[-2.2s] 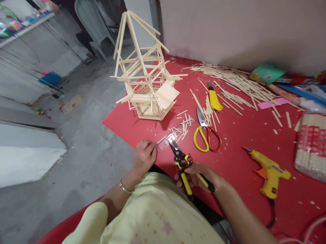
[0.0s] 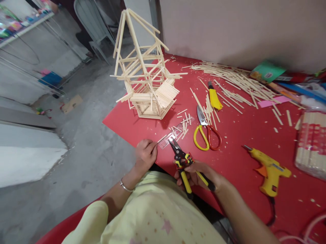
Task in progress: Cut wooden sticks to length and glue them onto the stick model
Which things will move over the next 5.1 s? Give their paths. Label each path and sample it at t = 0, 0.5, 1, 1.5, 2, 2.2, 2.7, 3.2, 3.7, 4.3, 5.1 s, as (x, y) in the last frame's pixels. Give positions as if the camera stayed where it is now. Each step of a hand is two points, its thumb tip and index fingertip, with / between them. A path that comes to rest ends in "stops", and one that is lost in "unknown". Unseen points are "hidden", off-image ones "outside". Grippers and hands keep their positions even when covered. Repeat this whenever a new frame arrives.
black and yellow wire cutters: (183, 161) (183, 161) (183, 161) (178, 158) (174, 153) (175, 153) (180, 159) (181, 161) (184, 170) (191, 163) (217, 174)
short wooden stick: (160, 140) (161, 140) (160, 139) (163, 134) (165, 137) (165, 137) (171, 143) (171, 147) (167, 144) (175, 121) (176, 127)
left hand: (156, 146)/(158, 143) (156, 146)/(158, 143) (153, 141)/(155, 142) (159, 137)/(158, 139) (163, 137)/(162, 138) (164, 140)/(164, 145) (167, 146)/(168, 151) (167, 151)/(166, 156) (166, 145)/(168, 150) (182, 120)/(181, 120) (178, 131)/(178, 130)
right hand: (187, 170)/(178, 169) (187, 170)/(179, 169) (188, 170)/(178, 167) (181, 174)/(179, 149) (175, 165)/(177, 143) (176, 164)/(178, 143) (182, 172)/(180, 147) (185, 176)/(181, 148) (182, 190)/(172, 167) (191, 179)/(181, 159) (215, 186)/(226, 170)

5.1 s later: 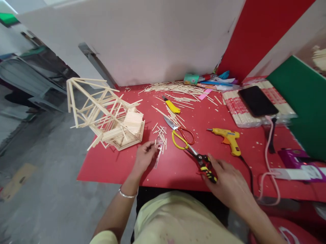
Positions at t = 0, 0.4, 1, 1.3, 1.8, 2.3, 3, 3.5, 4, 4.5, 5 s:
black and yellow wire cutters: (203, 163) (192, 154) (164, 113) stops
short wooden stick: (155, 143) (157, 143) (154, 142) (153, 140) (150, 145) (144, 148) (133, 149) (134, 149) (130, 150) (123, 156) (110, 140)
short wooden stick: hidden hidden hidden hidden (156, 148) (153, 148) (150, 149) (150, 150) (145, 153) stops
left hand: (158, 145)/(158, 145) (158, 144)/(160, 145) (155, 142)/(157, 143) (153, 141)/(155, 142) (148, 148)/(151, 148) (143, 148)/(147, 149) (135, 153)/(138, 153) (135, 154)/(139, 154) (130, 155)/(133, 154) (121, 156)/(121, 147) (118, 139)/(121, 142)
right hand: (208, 174)/(207, 156) (188, 161)/(194, 143) (165, 120)/(165, 107) (159, 152)/(155, 147) (162, 151)/(163, 147) (159, 148)/(162, 150) (155, 150)/(156, 152) (155, 152)/(153, 153) (150, 158)/(147, 155) (132, 159)/(125, 158) (139, 161)/(131, 160)

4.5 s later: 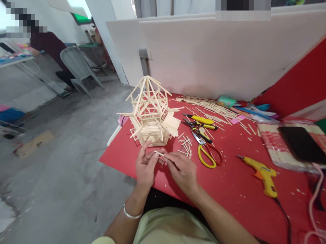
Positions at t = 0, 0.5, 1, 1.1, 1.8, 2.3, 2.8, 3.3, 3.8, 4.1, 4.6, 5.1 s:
short wooden stick: (159, 153) (149, 135) (151, 134) (151, 134) (152, 133) (151, 136) (138, 142) (145, 152) (172, 162) (174, 158) (166, 145) (166, 139)
left hand: (158, 153)/(156, 144) (158, 136)/(156, 140) (161, 132)/(161, 138) (162, 132)/(161, 139) (162, 131)/(161, 139) (159, 136)/(159, 142) (140, 140)/(139, 141) (147, 153)/(147, 154) (173, 163)/(171, 167) (177, 160)/(177, 163) (171, 146)/(168, 149) (171, 137)/(163, 146)
right hand: (167, 160)/(162, 156) (169, 164)/(164, 160) (173, 170)/(168, 166) (173, 170)/(168, 167) (172, 172)/(167, 169) (172, 170)/(167, 168) (189, 158)/(185, 154) (202, 155)/(198, 152) (190, 152)/(191, 154) (185, 158)/(184, 160) (173, 154)/(169, 151) (179, 161)/(174, 157)

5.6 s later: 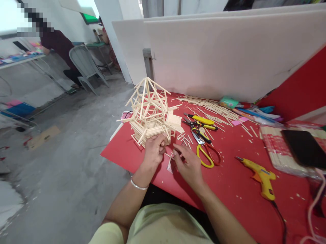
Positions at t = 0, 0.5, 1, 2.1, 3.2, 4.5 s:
scissors with yellow and red handles: (202, 143) (202, 143) (202, 143) (215, 176) (203, 181) (203, 183)
short wooden stick: (165, 136) (165, 136) (164, 145) (185, 159) (188, 163) (187, 164)
left hand: (168, 133)/(162, 141) (167, 133)/(162, 141) (167, 145)/(162, 148) (187, 155)/(186, 155) (190, 165)/(193, 169) (188, 165)/(191, 169)
right hand: (176, 153)/(172, 146) (173, 150)/(169, 144) (181, 156)/(177, 150) (207, 179)/(215, 164) (198, 190)/(200, 174) (197, 190)/(199, 175)

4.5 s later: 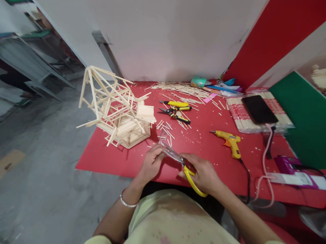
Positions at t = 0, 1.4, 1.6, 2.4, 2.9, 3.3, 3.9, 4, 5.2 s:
scissors with yellow and red handles: (183, 163) (183, 148) (183, 148) (183, 148) (183, 148) (183, 148) (183, 148) (183, 150) (186, 152)
right hand: (179, 172)/(180, 157) (171, 155)/(167, 158) (169, 155)/(164, 156) (172, 149)/(168, 153) (170, 151)/(167, 151) (175, 147)/(172, 151) (177, 149)/(174, 155) (180, 155)/(175, 150) (192, 158)/(189, 143)

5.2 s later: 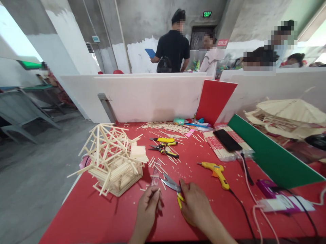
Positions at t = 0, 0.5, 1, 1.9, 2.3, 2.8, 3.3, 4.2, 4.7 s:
scissors with yellow and red handles: (180, 190) (182, 188) (181, 185) (178, 194) (177, 196) (179, 186) (172, 182) stops
yellow hot glue gun: (216, 169) (216, 169) (216, 169) (216, 169) (216, 169) (216, 169) (216, 170) (181, 145) (149, 147)
short wooden stick: (158, 190) (158, 188) (159, 187) (160, 184) (162, 184) (161, 184) (165, 192) (139, 189) (131, 174)
left hand: (160, 190)/(162, 192) (157, 190)/(160, 186) (159, 188)/(161, 184) (161, 185)/(165, 188) (163, 185)/(166, 189) (159, 185)/(161, 185) (164, 189)/(166, 190) (140, 189)/(141, 190) (132, 177)/(133, 180)
right hand: (187, 197)/(181, 179) (190, 193)/(184, 180) (186, 194)/(183, 179) (175, 204)/(175, 189) (174, 203)/(175, 194) (181, 194)/(180, 180) (224, 174)/(226, 169) (180, 162)/(186, 163) (151, 156)/(155, 147)

